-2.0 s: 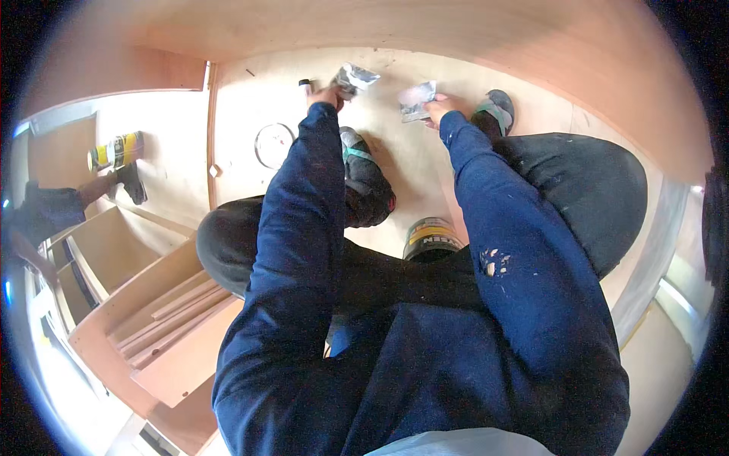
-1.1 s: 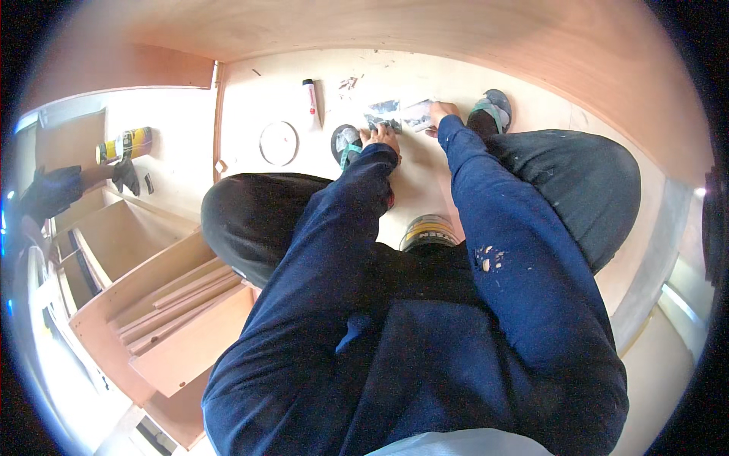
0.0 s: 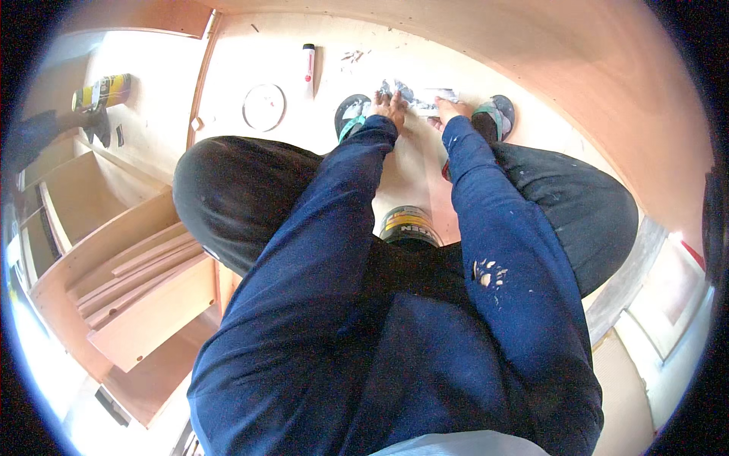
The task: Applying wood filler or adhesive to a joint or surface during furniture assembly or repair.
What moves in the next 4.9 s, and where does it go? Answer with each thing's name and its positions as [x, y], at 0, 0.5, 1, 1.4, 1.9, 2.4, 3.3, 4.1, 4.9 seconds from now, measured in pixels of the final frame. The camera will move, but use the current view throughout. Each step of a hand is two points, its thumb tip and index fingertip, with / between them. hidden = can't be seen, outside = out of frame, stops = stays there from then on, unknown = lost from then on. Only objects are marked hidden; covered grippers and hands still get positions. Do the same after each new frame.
metal scraper blade coated with pale filler: [434, 101] [425, 108] [419, 116] [419, 115] [410, 105] [395, 77] [403, 89] [393, 82] [387, 89]
left hand: [401, 116]/[403, 101] [398, 108]/[384, 111] [413, 122]/[411, 124] [409, 117]/[406, 129] [401, 107]/[403, 122] [396, 92]/[391, 96] [396, 103]/[393, 105] [388, 92]/[383, 98] [383, 109]/[379, 109]
right hand: [434, 100]/[441, 99] [422, 105]/[426, 102] [423, 117]/[426, 117] [426, 119]/[433, 114] [419, 107]/[431, 99] [399, 80]/[408, 75] [406, 90]/[413, 91] [400, 82]/[411, 80] [391, 91]/[398, 88]

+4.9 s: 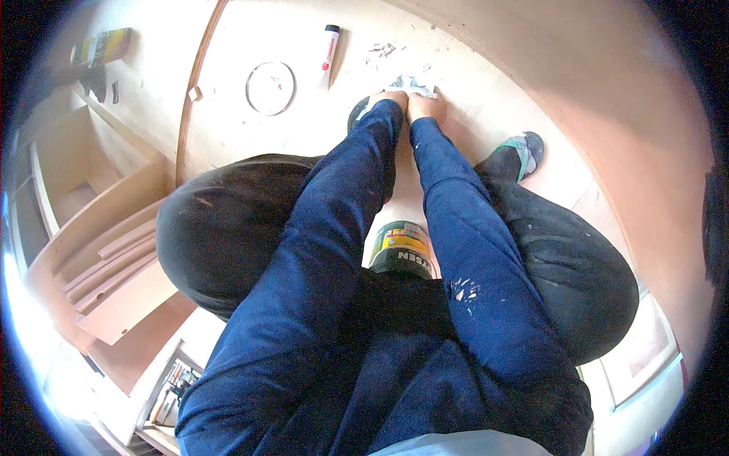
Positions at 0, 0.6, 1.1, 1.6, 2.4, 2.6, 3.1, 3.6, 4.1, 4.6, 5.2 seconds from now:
metal scraper blade with dark patches: [410, 96] [410, 96] [410, 96] [410, 96] [441, 93] [430, 79] [432, 89] [447, 104] [423, 131] [461, 119] [520, 131]
metal scraper blade coated with pale filler: [411, 88] [416, 74] [415, 88] [445, 68] [491, 117] [491, 117] [467, 123] [468, 111] [472, 127] [454, 140] [472, 121]
left hand: [402, 109]/[397, 105] [407, 84]/[401, 87] [408, 97]/[400, 98] [389, 64]/[383, 76] [424, 78]/[423, 73] [417, 57]/[417, 54] [417, 64]/[427, 72] [432, 91]/[465, 104] [424, 106]/[432, 125] [449, 112]/[450, 118] [444, 126]/[465, 96]
right hand: [416, 92]/[423, 89] [422, 76]/[431, 74] [421, 90]/[428, 91] [450, 65]/[460, 69] [478, 113]/[489, 114] [488, 114]/[507, 118] [469, 121]/[488, 115] [466, 115]/[469, 108] [464, 115]/[470, 119] [462, 119]/[467, 114] [535, 139]/[533, 137]

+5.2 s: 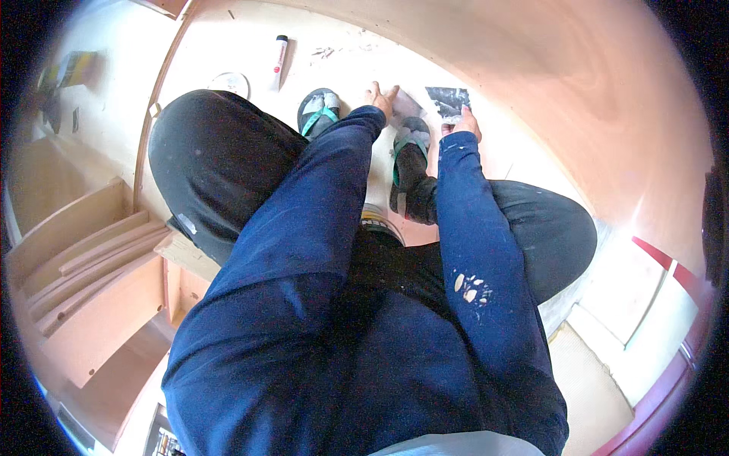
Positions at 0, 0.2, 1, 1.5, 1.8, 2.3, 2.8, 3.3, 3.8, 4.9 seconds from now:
metal scraper blade with dark patches: [448, 103] [449, 113] [427, 112] [394, 124] [387, 126] [386, 125] [387, 125] [397, 112] [380, 128] [379, 126]
metal scraper blade coated with pale filler: [406, 105] [406, 107] [392, 107] stops
left hand: [382, 115]/[396, 87] [393, 119]/[403, 93] [388, 131]/[374, 99] [381, 123]/[378, 131] [384, 127]/[386, 136] [382, 130]/[377, 135] [382, 127]/[375, 135] [395, 118]/[387, 122] [375, 132]/[369, 141] [378, 137]/[375, 143]
right hand: [462, 107]/[461, 107] [463, 117]/[457, 117] [435, 112]/[438, 115] [400, 122]/[401, 122] [393, 125]/[400, 128] [394, 121]/[400, 127] [394, 123]/[399, 127] [405, 111]/[411, 114] [390, 128]/[398, 134] [388, 124]/[395, 130]

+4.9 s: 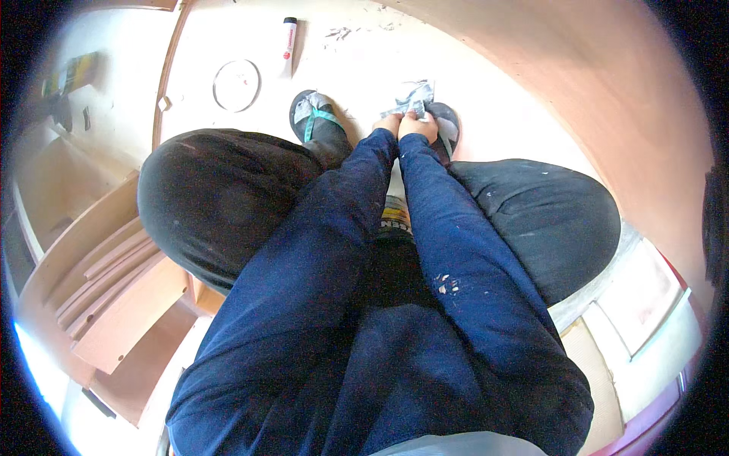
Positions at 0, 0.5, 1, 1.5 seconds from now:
metal scraper blade with dark patches: [406, 108] [416, 95] [412, 103] [408, 102]
left hand: [403, 121]/[401, 125] [411, 98]/[407, 101] [409, 118]/[409, 122] [407, 107]/[405, 113]
right hand: [414, 108]/[422, 114] [427, 97]/[431, 101] [413, 105]/[422, 108] [415, 100]/[422, 105]

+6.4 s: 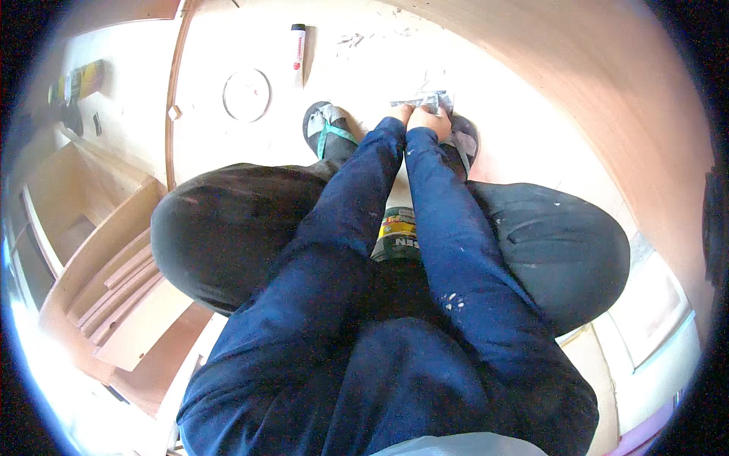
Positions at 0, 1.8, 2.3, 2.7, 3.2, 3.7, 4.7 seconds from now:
metal scraper blade with dark patches: [420, 104] [427, 107] [416, 101] [423, 81] [419, 107] [420, 91] [419, 93]
right hand: [425, 104]/[435, 106] [434, 101]/[444, 106] [420, 101]/[429, 105] [431, 83]/[440, 87] [423, 109]/[433, 113] [427, 87]/[435, 92] [424, 93]/[433, 95]

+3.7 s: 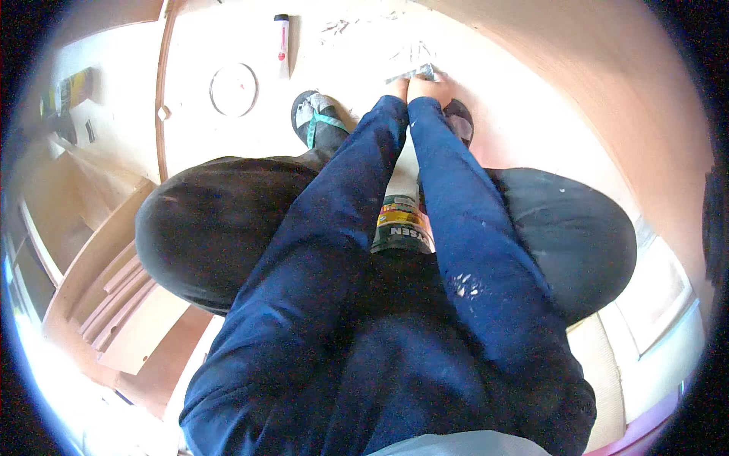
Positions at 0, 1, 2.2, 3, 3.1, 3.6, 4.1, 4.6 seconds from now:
metal scraper blade with dark patches: [411, 75] [411, 77] [421, 82] [423, 78] [426, 74] [421, 86] [421, 52] [467, 73]
right hand: [419, 71]/[427, 76] [415, 77]/[426, 79] [430, 81]/[439, 84] [428, 77]/[435, 80] [429, 72]/[434, 77] [427, 91]/[436, 94] [437, 50]/[443, 54] [479, 70]/[476, 79]

